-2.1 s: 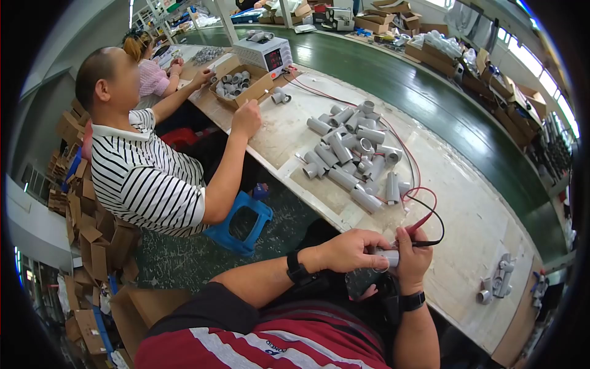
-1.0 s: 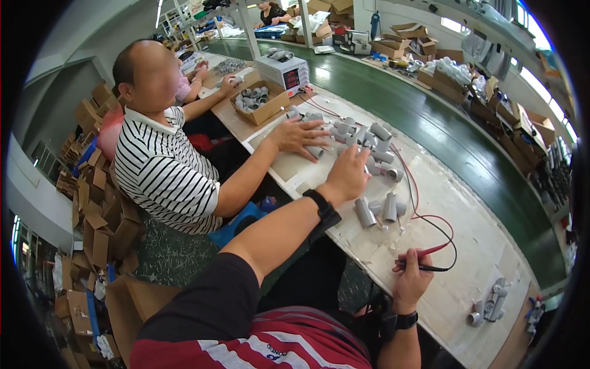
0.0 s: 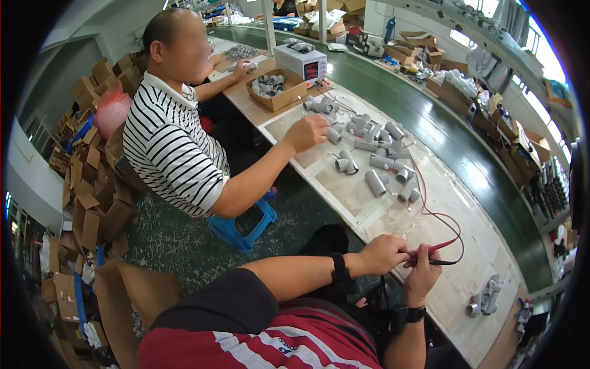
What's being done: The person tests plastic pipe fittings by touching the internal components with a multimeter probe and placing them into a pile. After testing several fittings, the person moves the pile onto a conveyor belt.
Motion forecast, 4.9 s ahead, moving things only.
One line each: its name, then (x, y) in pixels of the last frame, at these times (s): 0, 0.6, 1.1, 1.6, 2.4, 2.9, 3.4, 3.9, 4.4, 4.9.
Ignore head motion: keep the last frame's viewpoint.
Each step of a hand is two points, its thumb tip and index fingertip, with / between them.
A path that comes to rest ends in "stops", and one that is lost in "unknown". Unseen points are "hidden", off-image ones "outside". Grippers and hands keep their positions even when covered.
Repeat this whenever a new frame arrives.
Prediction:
red test probe: (424, 251) (424, 256) (418, 243) (425, 254) (440, 232) (426, 235) (429, 231) hidden hidden hidden
black test probe: (435, 262) (429, 269) (431, 253) (436, 266) (442, 243) (433, 244) hidden hidden hidden hidden
grey plastic T-fitting: (474, 305) (474, 305) (474, 305) (474, 305) (474, 305) (469, 296) (463, 285) (454, 264) stops
grey plastic T-fitting: (493, 286) (493, 286) (493, 286) (493, 286) (493, 286) (486, 270) (477, 252) (465, 232) stops
left hand: (407, 258)/(402, 260) (403, 265)/(400, 269) (402, 256)/(401, 257) (406, 261)/(403, 264) (440, 305)/(453, 294) (464, 323)/(489, 312) (462, 296)/(482, 278) (462, 222)/(461, 216) (445, 222)/(446, 220) (465, 209)/(470, 200)
right hand: (425, 245)/(420, 248) (421, 249)/(416, 256) (431, 235)/(415, 242) (438, 249)/(423, 251) (429, 233)/(426, 234) (419, 232)/(417, 232) (418, 239)/(415, 234) (395, 229)/(405, 210) (387, 234)/(403, 212) (398, 228)/(404, 214)

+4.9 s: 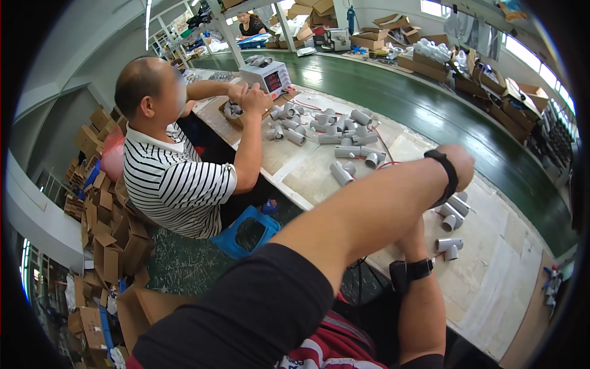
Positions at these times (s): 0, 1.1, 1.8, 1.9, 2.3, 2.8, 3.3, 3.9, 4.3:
red test probe: hidden (413, 205) (418, 208) (416, 193) (407, 200) (399, 199) (399, 201) stops
black test probe: hidden (421, 216) (425, 218) (425, 204) (417, 212) (409, 212) (408, 212) (408, 213) (408, 217)
grey plastic T-fitting: hidden (359, 204) (361, 207) (357, 198) (362, 213) (362, 214) (362, 216) (366, 212) (373, 210)
left hand: (456, 178)/(461, 167) (357, 211)/(364, 194) (361, 214)/(365, 190) (356, 206)/(358, 182) (360, 222)/(366, 197) (361, 226)/(367, 200) (361, 228)/(368, 201) (365, 224)/(371, 199) (373, 223)/(376, 196)
right hand: (382, 214)/(387, 198) (403, 210)/(405, 211) (406, 212)/(407, 214) (403, 198)/(401, 204) (396, 202)/(394, 203) (384, 204)/(385, 208) stops

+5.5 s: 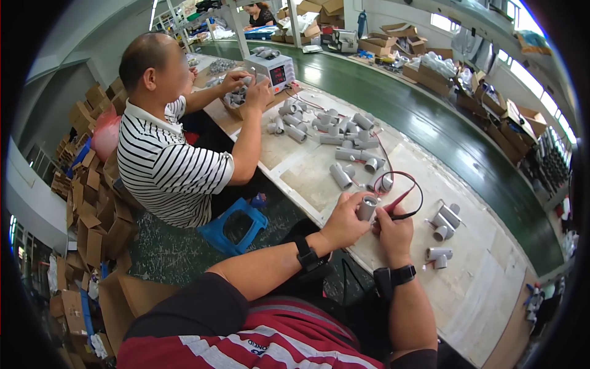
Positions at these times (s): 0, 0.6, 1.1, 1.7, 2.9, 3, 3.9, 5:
red test probe: (392, 206) (409, 207) (403, 202) (399, 204) (398, 198) (401, 201) (392, 204) (388, 208)
black test probe: (399, 217) (412, 216) (408, 212) (406, 213) (408, 212) (411, 215) (401, 219) (398, 223)
grey plastic T-fitting: (368, 208) (303, 151) (310, 146) stops
grey plastic T-fitting: (440, 256) (440, 256) (449, 256) (461, 257) (349, 198) (352, 199) (359, 213) (361, 212)
left hand: (365, 223)/(371, 195) (305, 152)/(304, 153) (439, 264)/(438, 263) (439, 267)/(450, 258) (358, 214)/(352, 189) (359, 214)/(353, 190) (361, 231)/(362, 201) (363, 228)/(364, 201)
right hand: (380, 208)/(380, 214) (395, 205)/(391, 208) (388, 202)/(387, 205) (388, 202)/(387, 206) (388, 205)/(387, 206) (388, 205)/(387, 206) (378, 210)/(377, 210) (376, 215)/(377, 215)

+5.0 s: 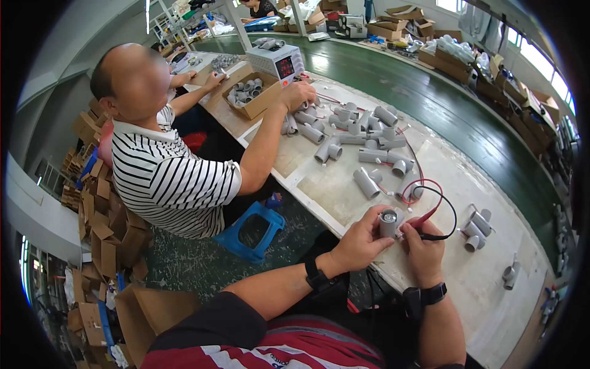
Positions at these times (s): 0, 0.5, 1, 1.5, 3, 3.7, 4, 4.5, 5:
red test probe: (419, 220) (420, 221) (439, 222) (436, 204) (440, 208) (451, 219) stops
black test probe: (431, 237) (432, 235) (450, 236) (438, 218) (443, 219) (457, 210) stops
grey plastic T-fitting: (389, 224) (391, 221) (374, 206) (318, 167) stops
grey plastic T-fitting: (474, 236) (474, 236) (474, 236) (474, 236) (383, 226) (453, 286) stops
bunch of grey plastic T-fittings: hidden hidden (557, 239) (557, 239) (557, 239) (557, 239) (557, 239) (527, 176) (516, 159)
left hand: (391, 242)/(393, 210) (394, 237)/(394, 208) (371, 218)/(360, 195) (424, 248)/(437, 233) (393, 218)/(394, 206) (448, 297)/(450, 278) (496, 177)/(494, 160) (507, 149)/(503, 147) (504, 147)/(505, 142)
right hand: (406, 226)/(406, 226) (407, 225)/(408, 224) (425, 220)/(422, 220) (419, 206)/(414, 210) (428, 208)/(422, 211) (456, 228)/(469, 226) (536, 213)/(543, 205) (526, 169)/(521, 142) (512, 157)/(507, 143)

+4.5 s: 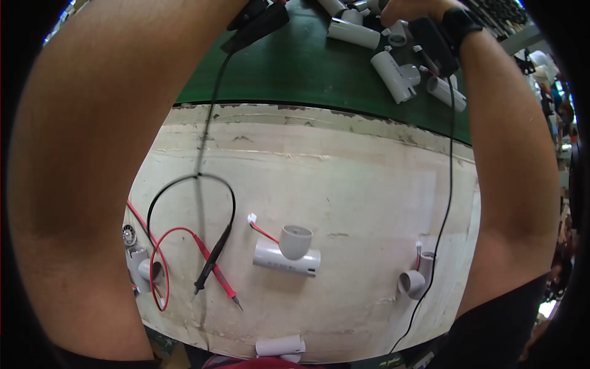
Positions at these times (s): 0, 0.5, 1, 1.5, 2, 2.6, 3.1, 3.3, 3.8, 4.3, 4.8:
red test probe: (219, 276) (219, 276) (219, 276) (219, 276) (219, 276) (219, 276) (219, 276) (219, 276) (223, 255) (231, 294) (240, 330)
black test probe: (211, 262) (211, 262) (211, 262) (211, 262) (211, 262) (211, 262) (211, 262) (211, 262) (211, 262) (182, 299) (161, 326)
bunch of grey plastic T-fittings: (392, 46) (322, 23) (317, 112) (303, 119) (295, 176) (335, 237) stops
grey plastic T-fitting: hidden hidden hidden hidden hidden hidden (292, 293) (187, 338) (189, 318) hidden hidden
left hand: outside outside (239, 171)/(291, 86) (284, 36)/(273, 16) (279, 117)/(298, 73) (310, 235)/(356, 176) (275, 327)/(288, 278) (158, 347)/(157, 328) (169, 320)/(168, 308) (207, 289)/(210, 277) (177, 337)/(169, 328)
right hand: (384, 18)/outside (330, 9)/outside (362, 217)/(333, 179) (305, 8)/outside (352, 78)/(346, 72) (418, 188)/(424, 147) (436, 273)/(452, 240) (334, 361)/(339, 348) (239, 282)/(257, 267) (226, 245)/(236, 234) (218, 339)/(229, 331)

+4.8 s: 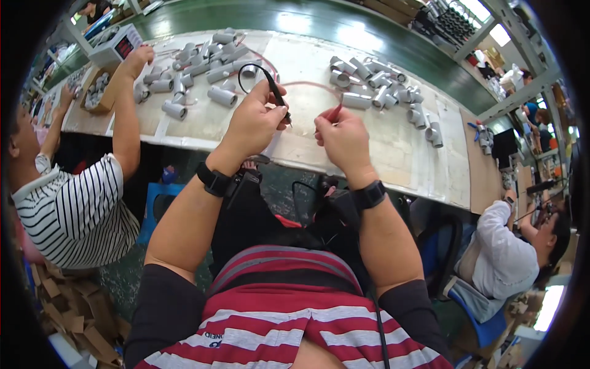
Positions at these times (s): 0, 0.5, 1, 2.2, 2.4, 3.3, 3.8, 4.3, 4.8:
red test probe: (334, 114) (321, 118) (327, 126) (289, 129) (295, 129) (299, 107) (306, 114) (315, 108) (317, 111)
black test probe: (278, 99) (296, 106) (306, 115) (323, 117) (324, 128) (320, 119) (324, 119) (332, 117) (337, 119)
grey plastic T-fitting: hidden hidden (268, 143) hidden hidden (269, 145) (269, 145) (269, 142) (261, 125)
left hand: (286, 109)/(289, 97) (296, 118)/(296, 101) (263, 156)/(261, 126) (294, 115)/(293, 116) (304, 111)/(301, 107) (295, 110)/(300, 96) (246, 152)/(264, 130) (256, 136)/(283, 139) (260, 132)/(265, 108)
right hand: (317, 118)/(322, 122) (296, 125)/(299, 124) (301, 131)/(305, 127) (301, 131)/(301, 136) (305, 134)/(307, 135) (297, 130)/(300, 128) (298, 131)/(301, 129) (302, 127)/(304, 124) (304, 124)/(306, 117)

